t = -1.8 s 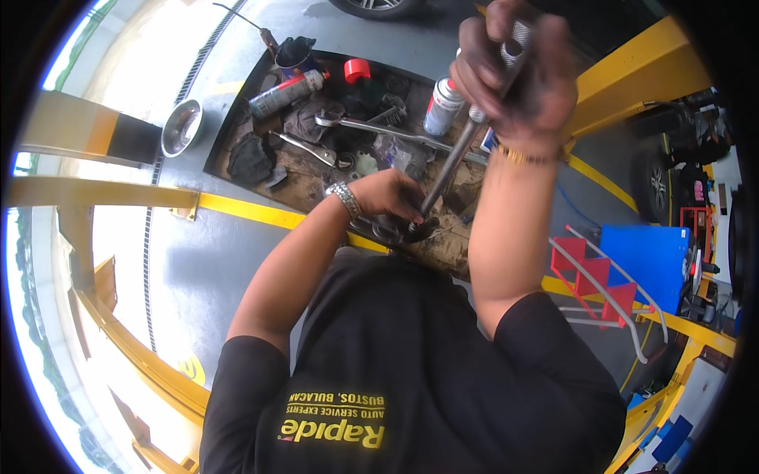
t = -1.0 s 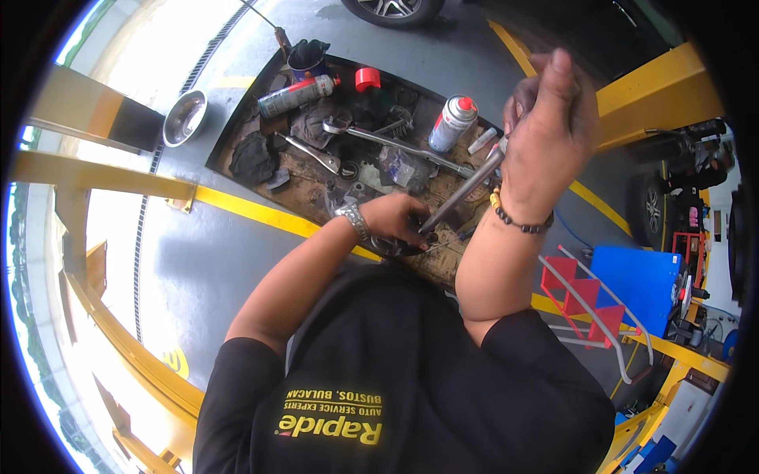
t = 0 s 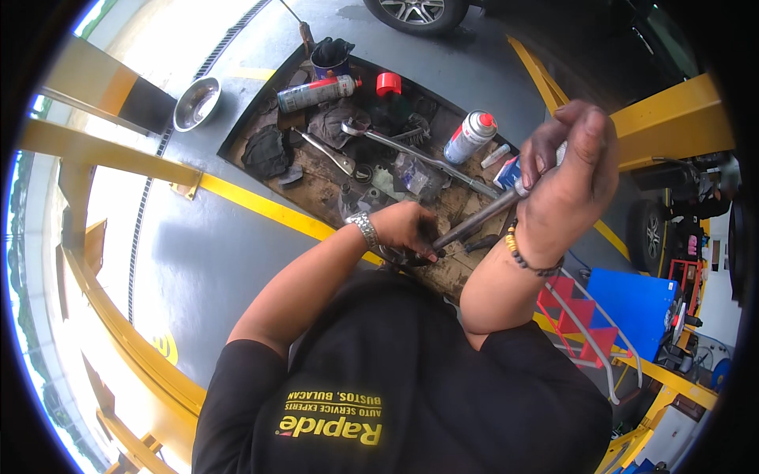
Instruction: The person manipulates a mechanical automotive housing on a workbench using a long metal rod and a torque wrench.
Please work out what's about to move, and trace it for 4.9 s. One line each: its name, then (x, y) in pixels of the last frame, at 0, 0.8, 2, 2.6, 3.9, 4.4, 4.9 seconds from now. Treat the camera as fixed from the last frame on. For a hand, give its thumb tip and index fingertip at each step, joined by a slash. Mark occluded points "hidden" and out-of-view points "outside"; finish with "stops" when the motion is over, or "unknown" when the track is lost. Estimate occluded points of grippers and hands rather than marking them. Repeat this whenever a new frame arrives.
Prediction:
long steel breaker bar with knurled handle: (517, 192) (523, 205) (516, 199) (523, 183) (540, 202) (547, 207) (389, 142)
dark metal automotive housing: (406, 252) (410, 252) (408, 252) (411, 255) (417, 256) (399, 245) (387, 233)
left hand: (432, 261)/(430, 238) (437, 259)/(439, 239) (434, 259)/(430, 233) (438, 254)/(425, 233) (422, 259)/(422, 240) (395, 220)/(385, 209) (399, 197)/(396, 204)
right hand: (602, 114)/(562, 105) (648, 173)/(587, 160) (593, 93)/(564, 112) (629, 123)/(572, 132) (628, 150)/(565, 148) (670, 199)/(613, 191) (549, 104)/(437, 99)

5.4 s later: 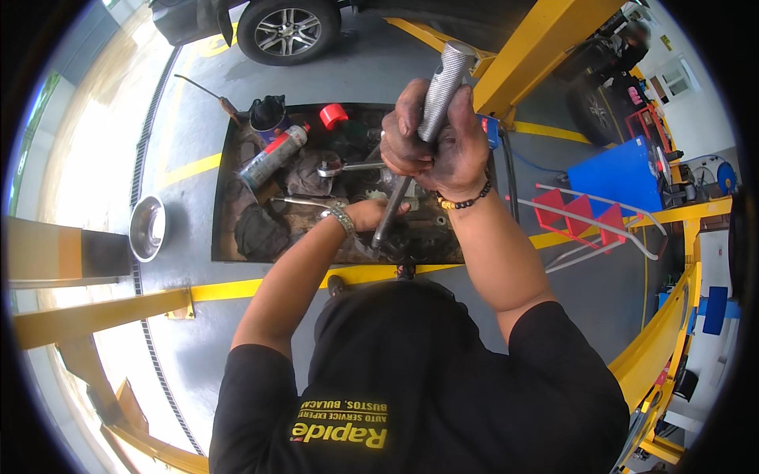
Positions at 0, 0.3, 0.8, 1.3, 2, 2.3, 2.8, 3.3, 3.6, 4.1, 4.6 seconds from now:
long steel breaker bar with knurled handle: (410, 166) (412, 161) (414, 159) (408, 161) (399, 151) (414, 148) (408, 160) (422, 180) (413, 184) (415, 185) (423, 182)
left hand: (409, 207)/(400, 219) (406, 203)/(400, 220) (394, 199)/(396, 217) (382, 196)/(386, 215) (376, 203)/(384, 214) (382, 207)/(378, 212) (386, 215)/(379, 218) (392, 218)/(384, 223) (393, 217)/(386, 222) (393, 219)/(387, 218) (379, 215)/(387, 217)
right hand: (484, 84)/(411, 127) (469, 72)/(414, 130) (431, 119)/(391, 99) (402, 119)/(386, 80) (404, 112)/(402, 71) (412, 110)/(419, 73) (425, 116)/(430, 88) (433, 160)/(437, 115) (438, 167)/(451, 118) (420, 149)/(436, 104) (433, 141)/(425, 98)

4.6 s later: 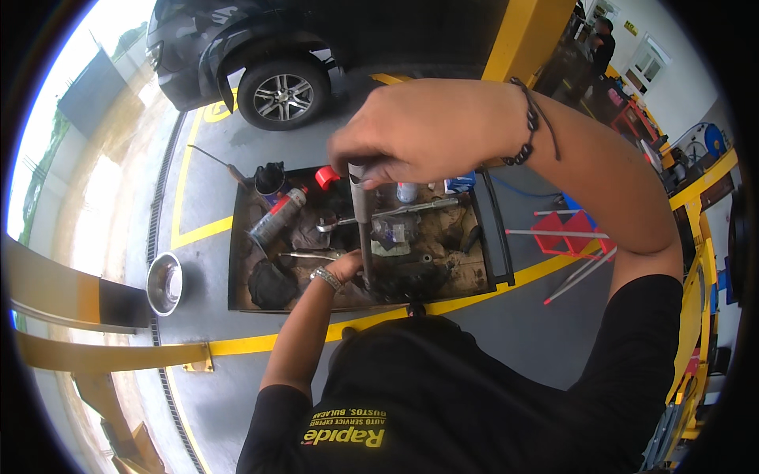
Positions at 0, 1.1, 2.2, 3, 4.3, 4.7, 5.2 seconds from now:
long steel breaker bar with knurled handle: (362, 220) (352, 213) (362, 212) (367, 215) (375, 204) (378, 232) (376, 236)
right hand: (363, 190)/(355, 159) (330, 186)/(356, 148) (339, 181)/(371, 143) (368, 170)/(370, 142) (390, 183)/(393, 163) (402, 202)/(402, 195) (393, 209)/(397, 204)

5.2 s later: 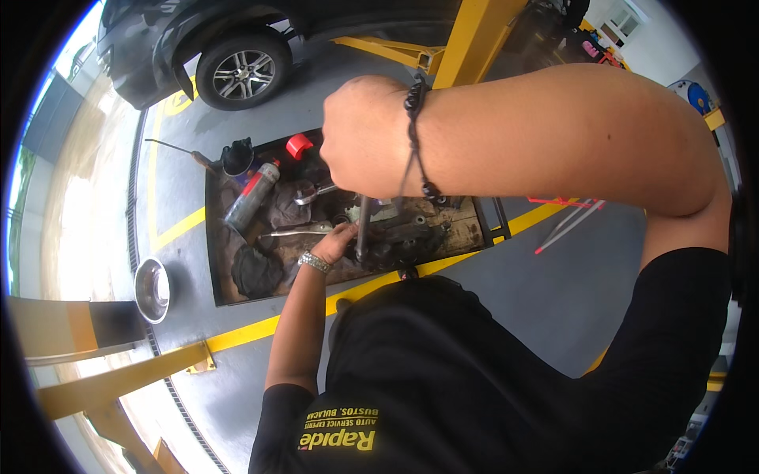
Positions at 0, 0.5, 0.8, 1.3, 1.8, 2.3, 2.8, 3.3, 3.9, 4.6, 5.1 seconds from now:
long steel breaker bar with knurled handle: (364, 204) (340, 186) (329, 183) (312, 199) (308, 154) (299, 162) (299, 162) (303, 167) (313, 166) (285, 153) (311, 150)
left hand: (354, 223)/(361, 230) (336, 209)/(368, 225) (347, 217)/(370, 231) (348, 235)/(371, 232) (350, 235)/(361, 229) (341, 208)/(366, 227) (335, 201)/(371, 217) (331, 215)/(370, 226) (347, 254)/(363, 236) (330, 171)/(303, 163) (321, 99)/(320, 107)
right hand: (380, 170)/(383, 163) (351, 126)/(354, 122) (332, 129)/(337, 124) (300, 155)/(292, 146) (296, 101)/(272, 100) (273, 119)/(284, 76) (251, 119)/(299, 84) (284, 177)/(264, 178) (345, 198)/(336, 184) (369, 268)/(361, 232) (368, 266)/(364, 231)

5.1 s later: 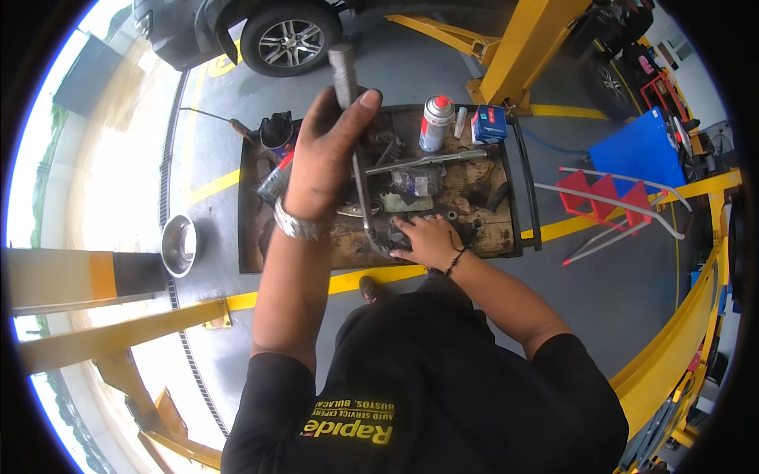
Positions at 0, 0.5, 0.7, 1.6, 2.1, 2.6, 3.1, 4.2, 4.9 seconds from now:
long steel breaker bar with knurled handle: (355, 142) (328, 166) (340, 161) (344, 157) (345, 155) (349, 170) (336, 145) (346, 167) (356, 158)
left hand: (370, 93)/(368, 97) (324, 73)/(311, 86) (318, 82)/(334, 95) (329, 79)/(345, 99) (325, 68)/(329, 80) (328, 81)/(341, 93) (320, 70)/(316, 83) (328, 60)/(331, 68) (334, 69)/(341, 79)

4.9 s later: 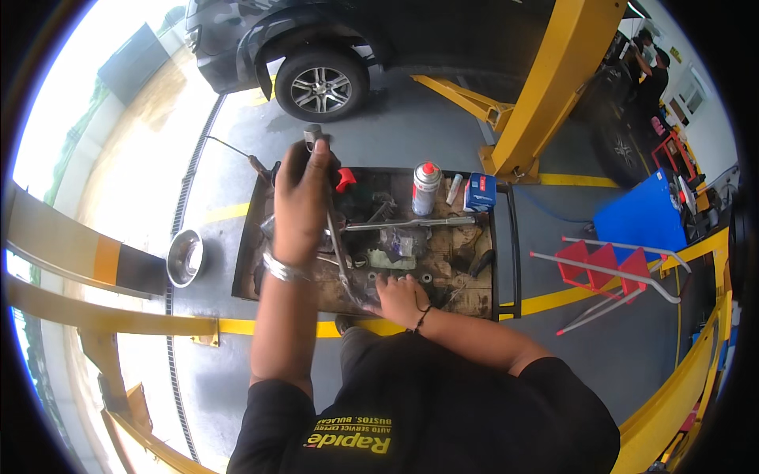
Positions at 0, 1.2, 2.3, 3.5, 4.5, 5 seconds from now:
long steel breaker bar with knurled handle: (328, 213) (306, 205) (316, 221) (327, 228) (332, 219) (329, 204)
left hand: (317, 136)/(327, 143) (290, 140)/(299, 158) (304, 132)/(318, 148) (316, 155)/(325, 182) (325, 156)/(337, 179) (338, 142)/(329, 145)

